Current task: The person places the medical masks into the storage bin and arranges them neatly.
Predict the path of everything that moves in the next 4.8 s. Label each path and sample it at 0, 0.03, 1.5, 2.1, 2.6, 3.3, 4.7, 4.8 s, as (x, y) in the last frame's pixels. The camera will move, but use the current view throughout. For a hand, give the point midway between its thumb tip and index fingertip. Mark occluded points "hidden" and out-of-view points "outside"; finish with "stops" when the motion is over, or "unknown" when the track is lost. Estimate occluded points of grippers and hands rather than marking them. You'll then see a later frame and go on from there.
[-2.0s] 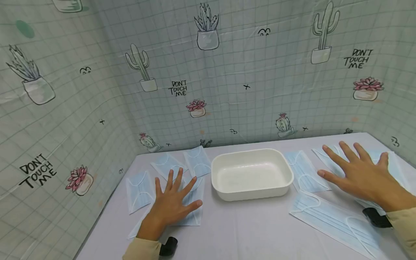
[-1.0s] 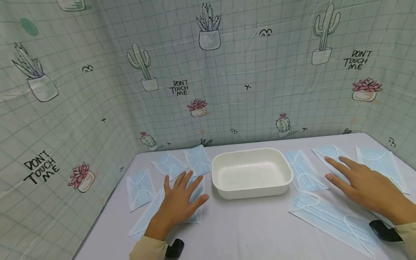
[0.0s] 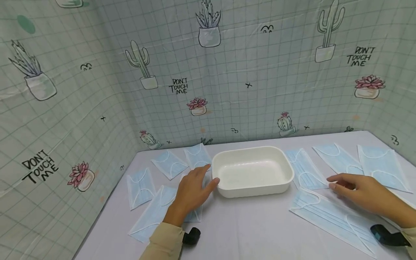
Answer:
light blue medical mask: (336, 220) (336, 220) (335, 219) (335, 214) (334, 210) (333, 205) (332, 193) (333, 194)
right hand: (326, 183) (326, 184) (331, 202) (328, 196) (326, 194) (331, 189) (337, 179) (337, 179)

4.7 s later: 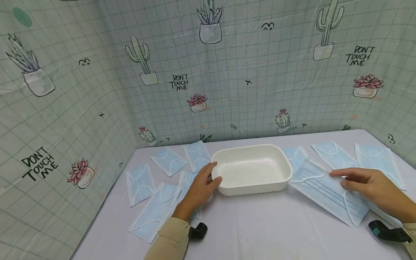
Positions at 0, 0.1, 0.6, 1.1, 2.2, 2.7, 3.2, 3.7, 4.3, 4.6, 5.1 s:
light blue medical mask: (330, 191) (330, 191) (331, 187) (327, 176) (299, 154) (287, 153) (276, 150) (265, 148) (254, 155) (253, 160) (251, 165)
right hand: (334, 177) (335, 176) (334, 173) (332, 162) (301, 142) (287, 141) (276, 139) (266, 137) (255, 143) (253, 147) (250, 153)

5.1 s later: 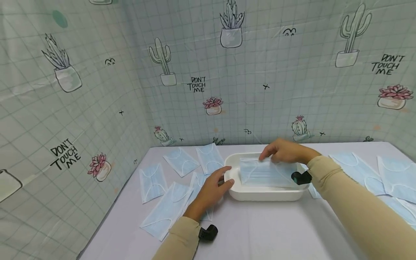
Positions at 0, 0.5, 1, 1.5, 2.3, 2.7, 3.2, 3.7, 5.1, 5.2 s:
right hand: (267, 160) (264, 161) (262, 164) (257, 166) (261, 168) (256, 163) (260, 152) (272, 149) (322, 162) (324, 162)

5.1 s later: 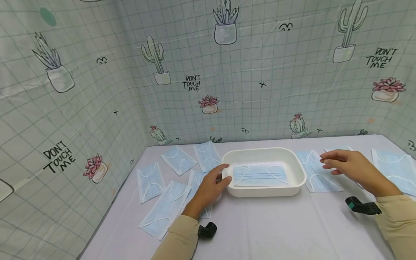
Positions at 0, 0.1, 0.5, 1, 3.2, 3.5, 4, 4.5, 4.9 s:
light blue medical mask: (316, 171) (316, 171) (316, 171) (316, 171) hidden hidden hidden hidden (322, 178)

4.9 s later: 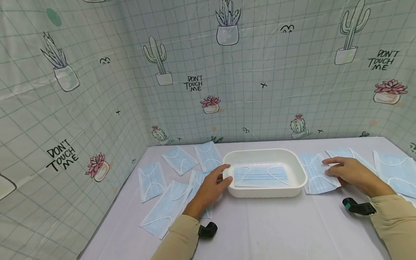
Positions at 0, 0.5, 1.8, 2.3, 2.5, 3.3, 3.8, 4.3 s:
light blue medical mask: (317, 173) (315, 173) (316, 171) (320, 166) (321, 164) (328, 154) (323, 148) (310, 146)
right hand: (324, 167) (319, 168) (317, 165) (319, 161) (321, 160) (328, 149) (322, 140) (309, 136)

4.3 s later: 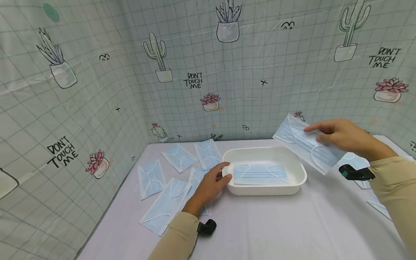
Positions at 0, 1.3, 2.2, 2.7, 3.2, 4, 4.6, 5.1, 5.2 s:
light blue medical mask: (309, 144) (280, 148) (266, 156) (264, 162) (262, 168) (259, 173) stops
right hand: (309, 134) (280, 139) (264, 145) (262, 149) (260, 155) (259, 159) (261, 161) (262, 157) (262, 157)

